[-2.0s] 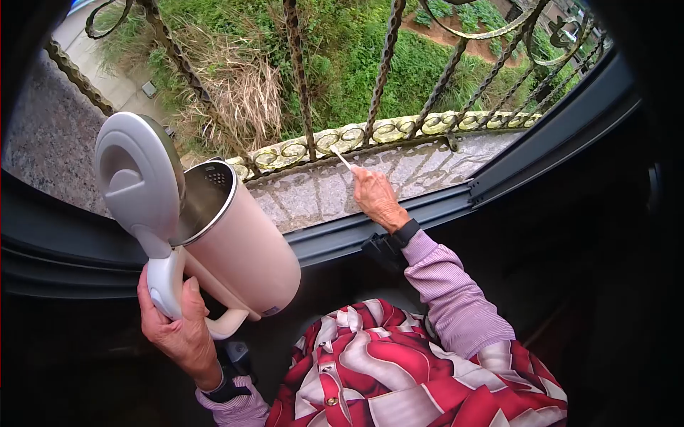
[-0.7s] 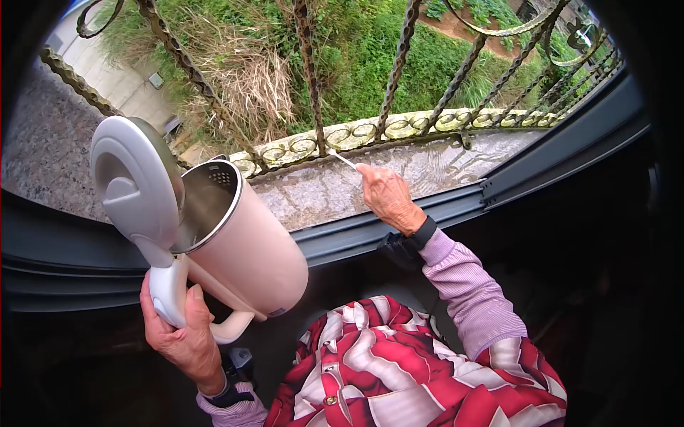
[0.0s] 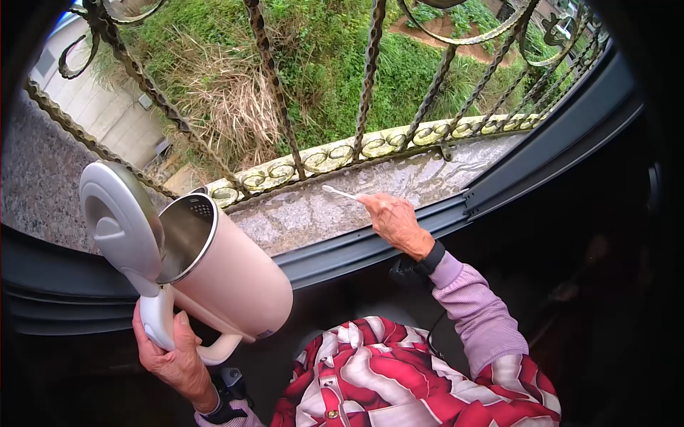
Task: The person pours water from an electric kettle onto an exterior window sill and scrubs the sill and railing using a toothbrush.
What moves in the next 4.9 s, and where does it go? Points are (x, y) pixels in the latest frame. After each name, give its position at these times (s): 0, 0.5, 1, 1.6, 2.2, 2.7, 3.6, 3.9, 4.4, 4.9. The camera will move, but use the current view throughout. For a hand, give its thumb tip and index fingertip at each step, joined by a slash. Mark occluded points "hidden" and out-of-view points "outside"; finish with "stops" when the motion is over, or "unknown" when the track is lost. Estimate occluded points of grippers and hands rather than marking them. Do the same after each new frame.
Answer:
pink electric kettle: (211, 269) (206, 267) (205, 264) (201, 268) (201, 289) (203, 301) (208, 305) (209, 308) (214, 322) (211, 316)
white toothbrush: (346, 195) (327, 184) (309, 179) (326, 181) (300, 188) (235, 208) (224, 220) (224, 230) (189, 211) (208, 221)
left hand: (177, 312)/(149, 293) (177, 313)/(149, 296) (182, 316)/(148, 298) (185, 330)/(152, 314) (202, 365)/(164, 356) (206, 379)/(166, 381) (210, 371)/(201, 372) (210, 374)/(205, 377) (226, 386)/(211, 388) (215, 388)/(208, 382)
right hand: (373, 206)/(364, 200) (354, 178)/(348, 177) (338, 178)/(333, 176) (354, 188)/(351, 185) (330, 195)/(321, 189) (258, 217)/(260, 214) (247, 226)/(250, 223) (248, 230)/(245, 225) (208, 223)/(212, 229) (222, 231)/(228, 241)

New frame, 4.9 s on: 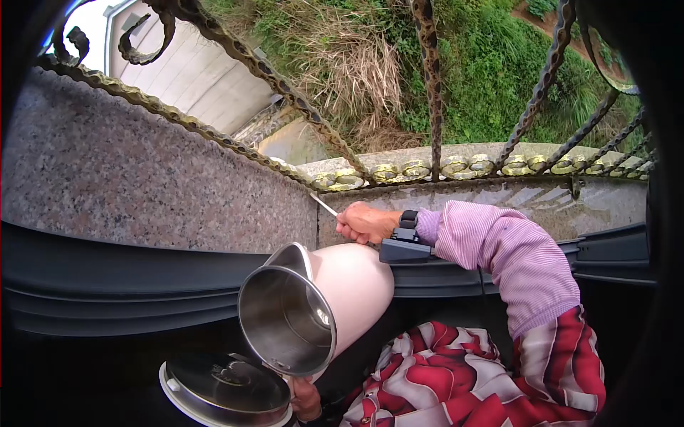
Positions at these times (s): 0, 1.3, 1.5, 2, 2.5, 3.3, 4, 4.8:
pink electric kettle: (309, 314) (311, 316) (311, 316) (311, 313) (306, 313) (309, 313) (307, 312) (331, 295)
white toothbrush: (326, 206) (322, 201) (323, 203) (302, 201) (226, 177) (308, 188) (358, 192) (400, 209)
left hand: (288, 378)/(285, 376) (290, 375)/(288, 377) (292, 375)/(289, 378) (293, 373)/(290, 376) (301, 371)/(282, 374) (298, 376)/(282, 371) (296, 376)/(277, 362) (285, 331)/(248, 300)
right hand: (340, 219)/(343, 230) (327, 211)/(330, 222) (325, 219)/(327, 229) (314, 216)/(330, 230) (273, 198)/(277, 187) (328, 206)/(341, 212) (378, 208)/(365, 196) (427, 226)/(413, 214)

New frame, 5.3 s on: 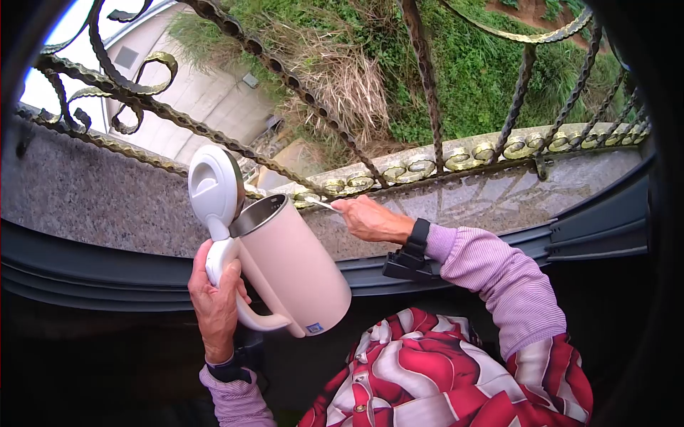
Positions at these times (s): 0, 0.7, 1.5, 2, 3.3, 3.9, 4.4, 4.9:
pink electric kettle: (278, 264) (274, 278) (269, 270) (273, 269) (271, 280) (271, 284) stops
white toothbrush: (326, 206) (325, 203) (330, 204) (319, 204) (320, 219) (299, 214) (302, 213) (329, 211)
left hand: (236, 262)/(219, 239) (221, 260)/(206, 237) (218, 287)/(176, 259) (239, 311)/(185, 292) (246, 338)/(216, 317) (250, 340)/(217, 324) (248, 343)/(216, 323) (249, 346)/(218, 326)
right hand: (342, 220)/(346, 218) (340, 217)/(344, 213) (351, 220)/(353, 215) (331, 220)/(332, 214) (333, 227)/(329, 226) (310, 224)/(309, 225) (314, 225)/(308, 217) (345, 224)/(346, 224)

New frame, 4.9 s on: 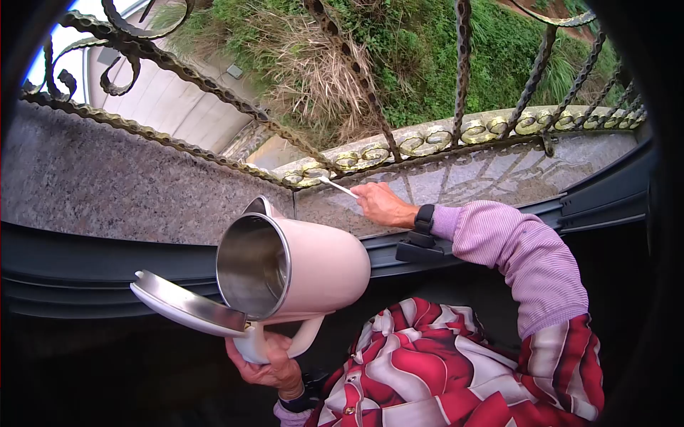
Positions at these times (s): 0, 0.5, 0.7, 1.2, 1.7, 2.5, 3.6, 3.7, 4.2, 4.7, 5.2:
pink electric kettle: (285, 272) (272, 274) (241, 296) (228, 328) (230, 320) (213, 349) (192, 363) (189, 371) (181, 382) (279, 285) (279, 282)
white toothbrush: (341, 188) (338, 187) hidden hidden hidden hidden hidden hidden hidden hidden (304, 194)
left hand: (269, 345)/(228, 325) (272, 340)/(232, 326) (268, 345)/(228, 331) (269, 357)/(231, 337) (276, 352)/(235, 333) (263, 375)/(222, 359) (266, 400)/(223, 382) (262, 408)/(220, 389) (240, 410)/(201, 396) (284, 351)/(255, 340) (271, 352)/(259, 343)
right hand: (359, 201)/(360, 201) (354, 197)/(362, 200) (352, 204)/(356, 209) (332, 284)/(336, 288) (321, 289)/(325, 293) (303, 294)/(307, 297) (293, 301)/(297, 304) (293, 301)/(297, 303) (295, 293)/(298, 295) (332, 222)/(330, 228) (318, 202)/(317, 213)

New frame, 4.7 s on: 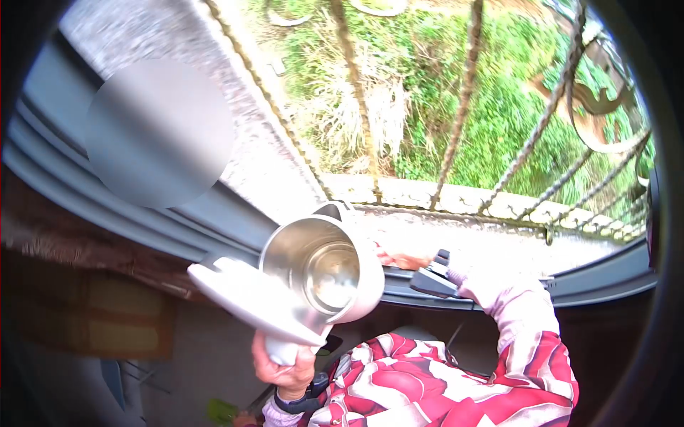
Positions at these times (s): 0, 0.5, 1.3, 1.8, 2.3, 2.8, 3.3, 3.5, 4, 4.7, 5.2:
pink electric kettle: (315, 278) (316, 275) (316, 280) (317, 278) (313, 279) (314, 276) (314, 276) (313, 275) (314, 275) (339, 248) (349, 266)
white toothbrush: hidden (348, 205) (346, 198) (358, 207) (373, 208) (378, 211) (374, 213) (377, 211) (375, 208) (426, 244) (447, 261)
left hand: (300, 344)/(266, 325) (292, 341)/(276, 329) (293, 344)/(288, 336) (294, 343)/(258, 323) (293, 344)/(261, 325) (292, 345)/(259, 323) (292, 345)/(256, 320) (289, 343)/(254, 321) (290, 343)/(256, 321) (313, 309)/(305, 303) (317, 330)/(300, 313)
right hand: (364, 239)/(360, 244) (357, 218)/(353, 227) (345, 219)/(350, 226) (364, 228)/(369, 231) (384, 221)/(389, 226) (386, 225)/(388, 235) (376, 230)/(378, 235) (379, 230)/(381, 238) (378, 222)/(378, 233) (442, 263)/(437, 258) (460, 282)/(459, 269)

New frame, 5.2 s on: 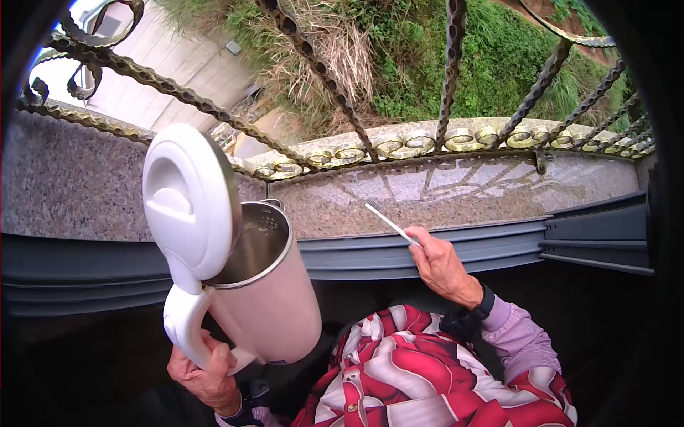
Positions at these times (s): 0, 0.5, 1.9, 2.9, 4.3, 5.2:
pink electric kettle: (246, 275) (268, 288) (251, 341) (246, 345) (267, 326) (275, 309)
white toothbrush: (394, 226) (392, 228) (287, 213) (277, 228) (279, 220) (351, 219)
left hand: (220, 347)/(206, 333) (243, 341)/(228, 328) (247, 413)/(225, 397) (245, 414)/(222, 398) (261, 393)/(235, 387) (263, 372)/(254, 361)
right hand: (416, 249)/(411, 234) (416, 249)/(410, 233) (306, 212)/(311, 210) (295, 219)/(297, 216) (301, 222)/(304, 219) (395, 236)/(380, 223)

